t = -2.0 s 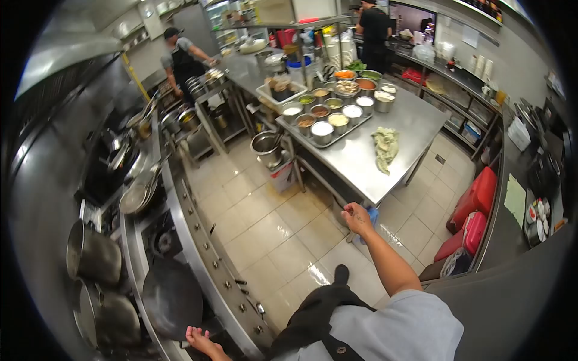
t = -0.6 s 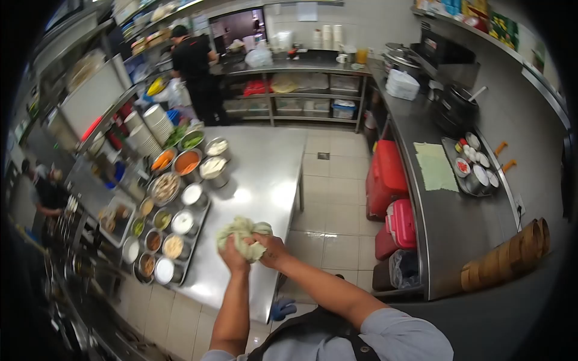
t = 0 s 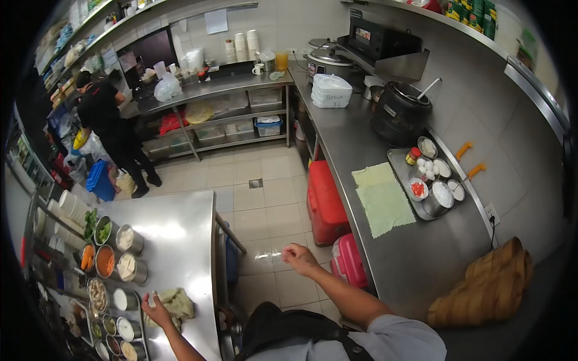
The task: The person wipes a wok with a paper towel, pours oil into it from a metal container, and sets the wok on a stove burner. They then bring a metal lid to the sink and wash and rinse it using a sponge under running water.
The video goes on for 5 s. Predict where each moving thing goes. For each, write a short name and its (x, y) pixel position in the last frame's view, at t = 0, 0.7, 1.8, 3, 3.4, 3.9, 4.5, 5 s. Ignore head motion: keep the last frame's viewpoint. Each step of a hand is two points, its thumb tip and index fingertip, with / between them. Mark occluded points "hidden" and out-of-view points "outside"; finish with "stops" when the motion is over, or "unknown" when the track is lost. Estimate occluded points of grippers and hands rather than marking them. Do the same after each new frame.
white paper towel: hidden hidden hidden hidden hidden (357, 79) (290, 145) (257, 229)
left hand: (153, 296)/(147, 295) (206, 146)/(205, 146) (269, 118)/(268, 121) (273, 109)/(272, 112) (270, 112)/(269, 114) (277, 116)/(275, 118) (301, 140)/(301, 142) (312, 201)/(312, 206)
right hand: (283, 253)/(282, 254) (287, 155)/(290, 158) (353, 75)/(358, 73) (354, 71)/(356, 72) (358, 74)/(361, 75) (359, 82)/(363, 82) (291, 144)/(294, 155) (255, 234)/(255, 241)

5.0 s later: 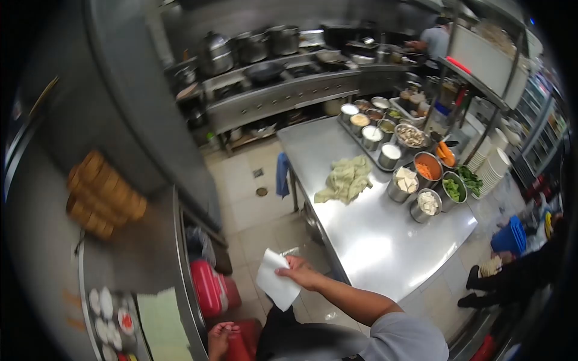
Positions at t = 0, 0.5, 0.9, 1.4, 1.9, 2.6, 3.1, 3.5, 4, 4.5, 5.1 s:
white paper towel: (277, 280) (236, 159) (247, 111) (244, 87) (261, 68) (265, 70) (265, 62) (264, 69) (269, 69) (274, 70) (279, 69)
left hand: (229, 327)/(231, 324) (225, 158)/(245, 158) (232, 107)/(249, 109) (227, 86)/(234, 91) (225, 73)/(227, 76) (239, 69)/(240, 74) stops
right hand: (276, 272)/(276, 268) (232, 169)/(238, 159) (237, 118)/(247, 110) (245, 85)/(245, 89) (264, 66)/(264, 67) (259, 72)/(262, 69) (258, 64)/(264, 61) (258, 73)/(261, 70) (262, 73)/(268, 70) (268, 74)/(275, 71) (273, 74)/(279, 70)

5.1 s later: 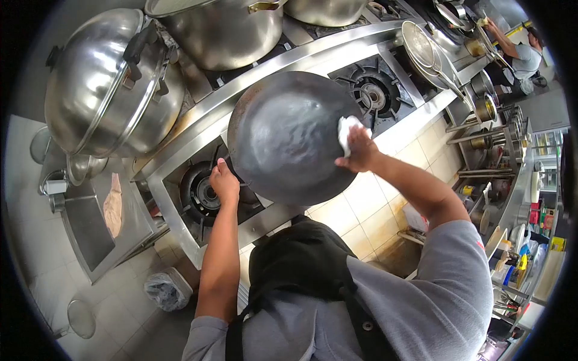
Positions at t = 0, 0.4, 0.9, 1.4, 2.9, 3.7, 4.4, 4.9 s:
white paper towel: (351, 134) (260, 136) (344, 92) (339, 107) (233, 223) (148, 304) hidden hidden
left hand: (219, 159)/(229, 171) (220, 160)/(231, 170) (219, 162)/(230, 173) (220, 160)/(230, 170) (207, 228)/(214, 205) (150, 291)/(158, 282) (285, 240)/(281, 242) (415, 200)/(409, 199)
right hand: (338, 162)/(349, 132) (265, 165)/(261, 141) (322, 103)/(342, 92) (319, 124)/(339, 109) (243, 210)/(231, 202) (350, 258)/(349, 250) (391, 281)/(389, 284) (436, 264)/(432, 264)

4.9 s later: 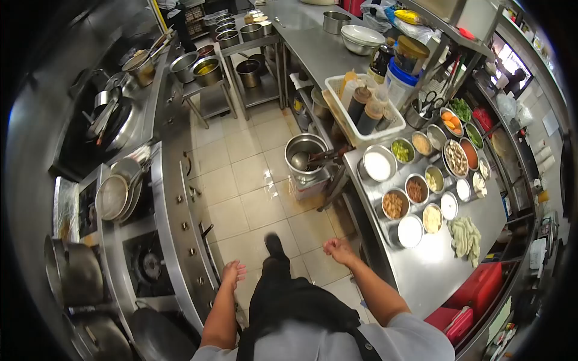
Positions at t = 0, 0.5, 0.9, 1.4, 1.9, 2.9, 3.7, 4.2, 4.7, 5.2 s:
steel pot holding ladles and utensils: (306, 156) (308, 161) (303, 161) (249, 141) (273, 51) (342, 65) stops
large metal oil tin with red and white label: (309, 184) (309, 184) (309, 184) (309, 184) (309, 184) (309, 184) (310, 181) (300, 181) (276, 167) (229, 189)
left hand: (237, 261)/(239, 262) (294, 167)/(288, 172) (288, 165)/(287, 163) (237, 153)/(237, 153) (261, 61)/(267, 66) (297, 125)/(295, 129) (313, 166)/(312, 167) (303, 172)/(302, 173) (281, 140)/(275, 156) (173, 157)/(188, 191)
right hand: (325, 246)/(325, 248) (328, 217)/(329, 224) (321, 208)/(322, 215) (311, 200)/(314, 204) (317, 189)/(321, 192) (309, 195)/(313, 202) (315, 246)/(316, 246) (319, 229)/(320, 233) (313, 208)/(312, 215) (278, 190)/(268, 193)

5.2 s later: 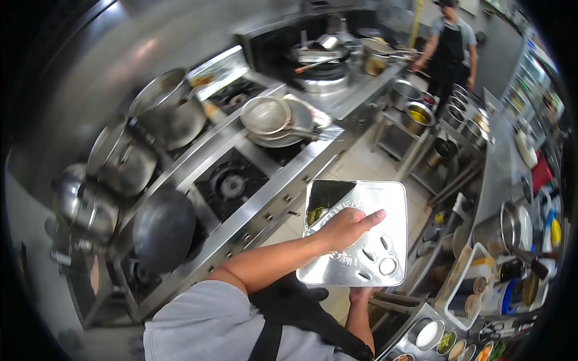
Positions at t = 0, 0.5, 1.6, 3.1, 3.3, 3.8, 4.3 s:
large metal oil tin with red and white label: (353, 234) (246, 248) (202, 264) (192, 265) stops
left hand: (381, 213)/(356, 237) (214, 234)/(204, 248) (159, 240)/(169, 248) (154, 239)/(164, 247) stops
right hand: (374, 273)/(366, 264) (321, 284)/(317, 284) (300, 294)/(297, 299) (289, 299)/(286, 305) (289, 299)/(287, 305) (283, 301)/(282, 305) (285, 298)/(285, 303)

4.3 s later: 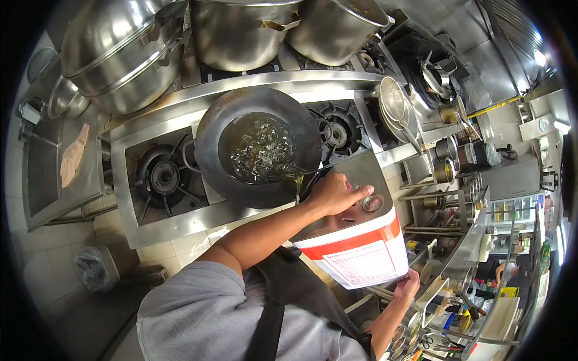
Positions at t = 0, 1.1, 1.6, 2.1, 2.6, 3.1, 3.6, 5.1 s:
large metal oil tin with red and white label: (352, 223) (352, 223) (353, 223) (354, 220) (355, 218) (354, 217) (354, 217) (364, 213)
left hand: (370, 192)/(343, 195) (366, 191)/(340, 194) (366, 189)/(340, 193) (367, 185)/(340, 192) (368, 182)/(341, 188) (365, 182)/(340, 188) (366, 184)/(340, 188) (386, 195)/(362, 201)
right hand: (410, 270)/(411, 273) (413, 269)/(414, 272) (417, 268)/(417, 271) (422, 266)/(421, 268) (426, 264)/(426, 267) (426, 264)/(427, 267) (428, 263)/(427, 267) (410, 259)/(409, 258)

